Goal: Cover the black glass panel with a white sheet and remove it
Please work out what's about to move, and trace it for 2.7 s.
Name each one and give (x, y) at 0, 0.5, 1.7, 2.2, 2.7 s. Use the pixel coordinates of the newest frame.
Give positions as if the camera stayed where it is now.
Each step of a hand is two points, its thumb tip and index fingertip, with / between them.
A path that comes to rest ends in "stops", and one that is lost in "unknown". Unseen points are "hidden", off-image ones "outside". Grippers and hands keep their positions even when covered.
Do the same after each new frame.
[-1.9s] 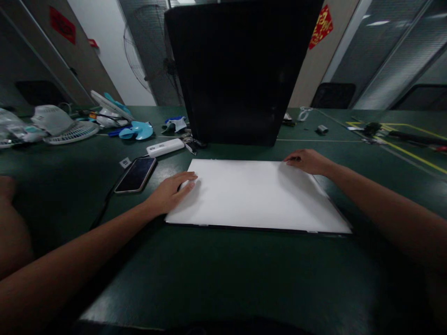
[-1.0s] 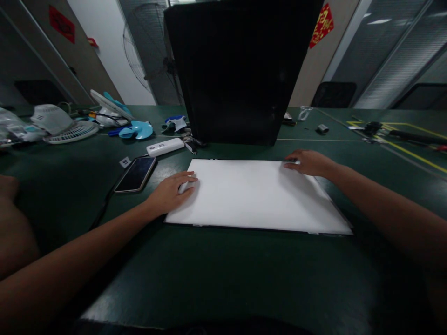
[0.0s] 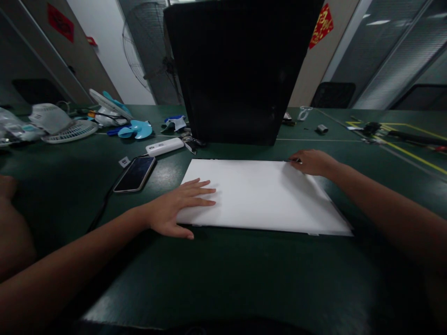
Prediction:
translucent white sheet: (251, 194) (252, 193) (259, 198) (260, 199) (265, 198)
left hand: (193, 236)/(215, 203) (199, 229)/(217, 210) (199, 230)/(216, 214) (197, 227)/(213, 215) (198, 222)/(207, 215)
right hand: (291, 163)/(290, 162) (292, 161)/(288, 162) (286, 157)/(295, 166) (284, 164)/(290, 171) (286, 164)/(295, 174)

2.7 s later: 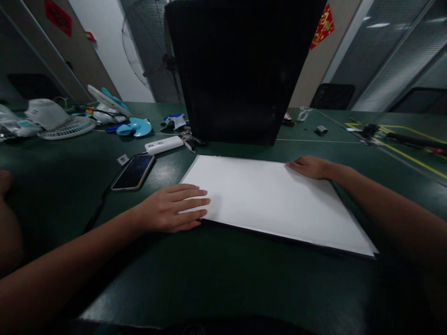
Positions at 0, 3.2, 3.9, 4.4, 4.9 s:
black glass panel: hidden (396, 242) (376, 210) (329, 217) (244, 186)
translucent white sheet: (264, 197) (395, 187) (409, 172) (398, 172) (388, 172)
left hand: (197, 220)/(206, 214) (325, 185)/(331, 186) (315, 186)/(334, 189) (239, 219)/(264, 208) (189, 220)/(217, 206)
right hand: (285, 164)/(294, 174) (346, 193)/(348, 176) (350, 168)/(351, 163) unknown

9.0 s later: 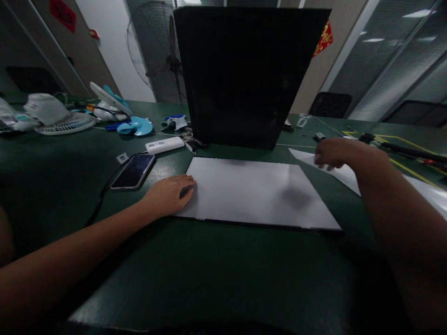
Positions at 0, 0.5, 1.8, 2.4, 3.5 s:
translucent white sheet: (251, 191) (199, 200) hidden hidden hidden
translucent white sheet: (349, 177) (267, 179) (245, 191) (250, 193) (251, 193)
left hand: (192, 192)/(196, 183) (193, 191)/(198, 174) (196, 191)/(196, 176) (197, 188)/(196, 177) (196, 224)/(211, 196)
right hand: (314, 155)/(320, 160) (229, 205)/(225, 193) (237, 201)/(246, 180) (309, 151)/(320, 147) (268, 168)/(263, 164)

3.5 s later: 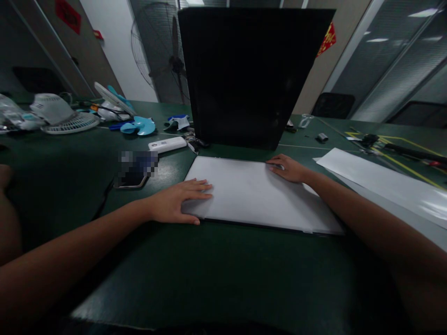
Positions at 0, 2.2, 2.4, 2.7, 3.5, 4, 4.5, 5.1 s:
translucent white sheet: (253, 194) (255, 192) (255, 192) (254, 192) (213, 162) (213, 162) hidden hidden
glossy white sheet: (386, 181) hidden (402, 188) (398, 180) (265, 189) (253, 191) stops
left hand: (198, 223)/(213, 196) (201, 217)/(214, 195) (201, 217)/(214, 195) (200, 214)/(214, 195) (197, 202)/(210, 204) (185, 198)/(189, 200) (179, 195)/(188, 198) (174, 190)/(197, 193)

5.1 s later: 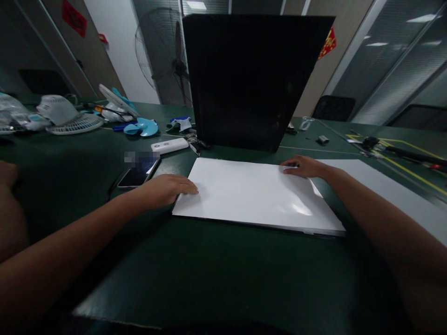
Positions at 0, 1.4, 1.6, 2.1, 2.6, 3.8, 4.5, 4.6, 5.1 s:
glossy white sheet: (254, 194) (254, 194) (235, 198) hidden hidden hidden hidden hidden hidden
translucent white sheet: (395, 194) (348, 178) (297, 191) (262, 194) (254, 194) stops
left hand: (177, 191)/(199, 194) (191, 217)/(209, 194) (192, 216)/(209, 193) (193, 210)/(207, 176) (186, 194)/(197, 199) (188, 222)/(200, 199) (191, 218)/(203, 201) stops
right hand: (284, 172)/(280, 167) (312, 159)/(322, 163) (267, 181)/(274, 187) (236, 200)/(226, 193) (284, 169)/(284, 159) (278, 172)/(280, 171) (277, 166)/(281, 169) (277, 165)/(281, 169) (278, 159)/(285, 168)

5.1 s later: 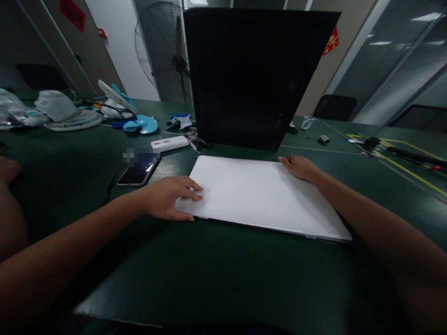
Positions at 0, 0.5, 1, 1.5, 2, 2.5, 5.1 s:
translucent white sheet: (257, 194) (258, 194) (259, 196) (260, 195) (260, 196) (261, 196) (371, 210)
left hand: (191, 216)/(202, 201) (191, 216)/(203, 200) (191, 216)/(203, 200) (190, 216)/(202, 200) (191, 217)/(203, 200) (190, 217)/(203, 201) (281, 197)/(290, 201)

